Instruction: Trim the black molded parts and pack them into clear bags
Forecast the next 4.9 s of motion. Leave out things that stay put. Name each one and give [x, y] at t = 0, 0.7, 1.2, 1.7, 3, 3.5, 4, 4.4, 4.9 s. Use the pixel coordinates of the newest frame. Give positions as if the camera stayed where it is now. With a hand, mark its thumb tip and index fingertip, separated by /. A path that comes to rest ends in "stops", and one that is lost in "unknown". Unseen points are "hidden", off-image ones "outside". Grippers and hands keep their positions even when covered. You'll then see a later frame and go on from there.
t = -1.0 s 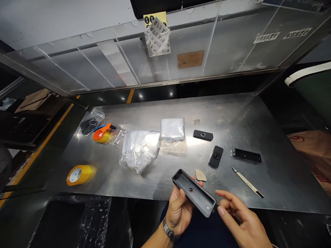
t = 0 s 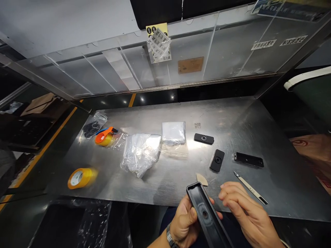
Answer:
left hand: [198, 212]/[204, 198] [203, 223]/[210, 196] [206, 232]/[216, 199] [206, 233]/[216, 203] [212, 247]/[215, 204] outside/[216, 208] [215, 246]/[217, 205] [203, 219]/[216, 201] [204, 221]/[214, 201]
right hand: [228, 203]/[224, 207] [208, 204]/[201, 192] [207, 214]/[197, 204] [211, 221]/[201, 219] [214, 212]/[212, 205] [217, 219]/[214, 207] [217, 206]/[213, 204] [214, 203]/[216, 204] [213, 206]/[215, 205]

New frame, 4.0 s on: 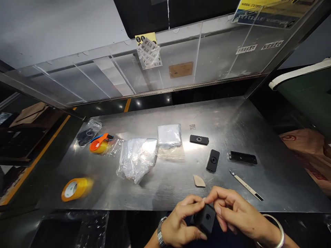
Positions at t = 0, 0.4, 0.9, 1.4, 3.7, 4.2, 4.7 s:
black molded housing: [205, 220] [206, 220] [205, 220] [205, 216] hidden hidden [209, 211]
flat black cover plate: hidden hidden hidden hidden outside [263, 122] [251, 144]
left hand: [209, 247]/[210, 205] [198, 221]/[209, 202] [200, 222]/[207, 202] [212, 240]/[207, 197] unknown
right hand: [210, 206]/[207, 205] [207, 204]/[210, 205] [206, 206]/[209, 206] [209, 198]/[206, 202] outside [268, 127]/[272, 119] [245, 155]/[248, 152]

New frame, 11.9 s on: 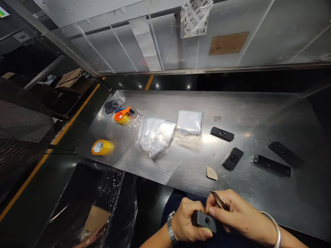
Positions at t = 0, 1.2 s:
black molded housing: [204, 221] [174, 203]
utility knife: [223, 203] [208, 173]
left hand: [215, 243]/[202, 224] [178, 220]/[184, 202]
right hand: [207, 212]/[211, 218] [203, 172]/[205, 169]

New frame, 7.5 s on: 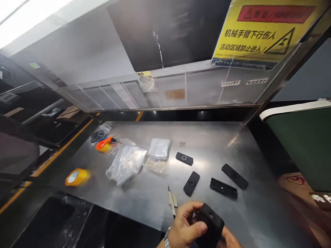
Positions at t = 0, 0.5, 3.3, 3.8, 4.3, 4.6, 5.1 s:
black molded housing: [195, 220] [163, 237] hidden hidden hidden hidden hidden
black molded housing: [255, 194] [180, 238] [140, 213] [145, 229] [154, 236] [161, 236] [165, 213]
utility knife: [172, 203] [172, 203] [179, 195] [183, 202] stops
beige wedge-shaped scraper: [174, 200] [174, 200] [169, 198] [147, 226] [152, 229] [164, 232] [202, 205]
left hand: [205, 228]/[206, 210] [175, 247]/[174, 228] [143, 216]/[147, 207] [152, 233]/[154, 227] [157, 235]/[162, 222] [164, 241]/[167, 226] [166, 195]/[164, 190]

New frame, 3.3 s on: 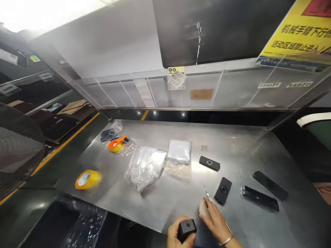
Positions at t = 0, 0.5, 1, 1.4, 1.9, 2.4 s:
black molded housing: [187, 229] outside outside outside [214, 230] [212, 231]
utility knife: [213, 205] [219, 213] stops
beige wedge-shaped scraper: [204, 209] outside outside outside [244, 218] [244, 218]
black molded housing: [261, 198] [261, 198] [261, 198] [261, 198] [261, 198] [257, 186]
left hand: [194, 234]/[190, 221] outside outside/[216, 242] outside/[222, 247] [214, 208]/[202, 200] [211, 208]/[203, 207]
right hand: [202, 212]/[201, 200] outside/[219, 242] outside outside/[237, 246] [247, 210]/[247, 200] [259, 190]/[262, 183]

